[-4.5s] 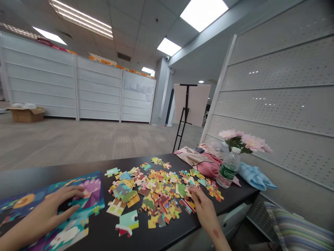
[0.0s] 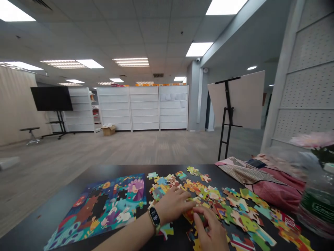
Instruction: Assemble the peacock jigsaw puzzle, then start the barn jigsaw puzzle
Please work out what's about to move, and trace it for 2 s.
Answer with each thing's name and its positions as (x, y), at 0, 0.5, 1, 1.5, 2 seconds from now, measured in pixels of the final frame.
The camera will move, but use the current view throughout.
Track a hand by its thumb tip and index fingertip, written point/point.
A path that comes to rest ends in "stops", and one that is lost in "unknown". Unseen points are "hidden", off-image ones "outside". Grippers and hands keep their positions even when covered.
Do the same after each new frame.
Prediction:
pile of loose puzzle pieces: (217, 204) (211, 202) (210, 203) (214, 211) (216, 210)
left hand: (192, 208)/(195, 205) (157, 186)/(161, 181) (168, 204)/(176, 197) (169, 210)/(171, 198) (185, 207)/(185, 195)
right hand: (196, 213)/(193, 211) (191, 219)/(189, 212) (196, 217)/(190, 210) (198, 226)/(187, 219) (197, 222)/(186, 215)

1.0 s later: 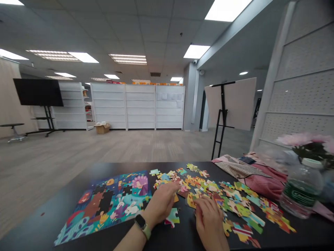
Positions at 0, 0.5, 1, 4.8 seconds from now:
pile of loose puzzle pieces: (211, 194) (215, 201) (216, 200) (200, 198)
left hand: (174, 197)/(182, 190) (175, 202)/(176, 192) (188, 199)/(188, 189) unknown
right hand: (199, 207)/(193, 201) (201, 215)/(191, 209) (199, 211)/(190, 206) (261, 207)/(259, 200)

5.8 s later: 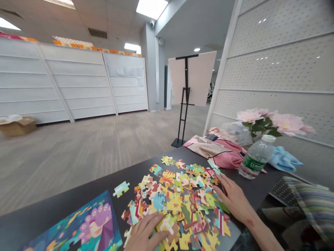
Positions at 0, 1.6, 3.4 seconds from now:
right hand: (214, 186)/(214, 177) (206, 176)/(201, 170) (208, 176)/(207, 170)

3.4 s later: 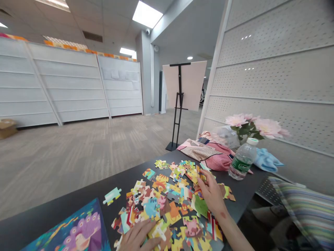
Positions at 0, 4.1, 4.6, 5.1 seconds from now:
pile of loose puzzle pieces: (171, 202) (169, 205) (178, 210) (181, 213)
right hand: (200, 179)/(199, 172) (218, 216)/(217, 197) (196, 242)/(191, 218) (206, 213)/(199, 205)

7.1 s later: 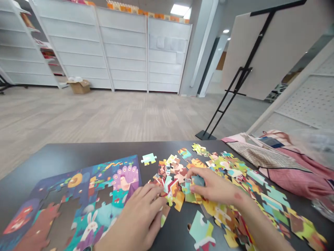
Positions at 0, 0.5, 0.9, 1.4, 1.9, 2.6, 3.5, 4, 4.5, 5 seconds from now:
pile of loose puzzle pieces: (230, 187) (223, 198) (227, 187) (227, 188) (228, 189) (227, 183) (218, 184) stops
teal peacock puzzle corner piece: hidden hidden hidden hidden hidden hidden (156, 192) (157, 193) outside (131, 240)
blue animal puzzle piece: (198, 181) (232, 169) hidden hidden hidden hidden hidden hidden hidden hidden
red barn puzzle piece: hidden hidden hidden (171, 200) (165, 209) (163, 220) (165, 207) (166, 207) hidden hidden
left hand: (160, 210)/(169, 210) (172, 229)/(178, 232) (159, 210)/(165, 220) (159, 211)/(167, 215) (168, 243)/(172, 212) (171, 250)/(166, 224) (148, 182)/(140, 180) (106, 249)/(114, 242) outside/(123, 230) outside/(121, 242)
right hand: (191, 185)/(189, 180) (227, 150)/(216, 160) (172, 205)/(175, 193) (189, 167)/(188, 176) (196, 159)/(185, 173) (190, 199)/(184, 195) (169, 205)/(160, 193) (164, 198)/(155, 184) outside (141, 241)/(134, 233)

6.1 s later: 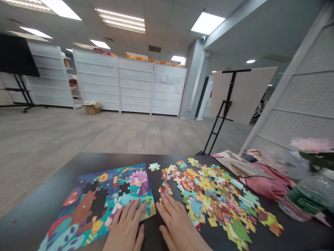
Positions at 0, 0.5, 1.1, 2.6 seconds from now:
pile of loose puzzle pieces: (214, 193) (212, 192) (207, 192) (210, 195)
green-backed puzzle piece: hidden (196, 215) (230, 210) hidden
left hand: (137, 222)/(147, 205) (139, 224)/(146, 209) (141, 226)/(144, 215) (174, 232)/(182, 208)
right hand: (163, 228)/(157, 204) (197, 228)/(193, 216) (238, 215)/(229, 203) (194, 227)/(188, 212)

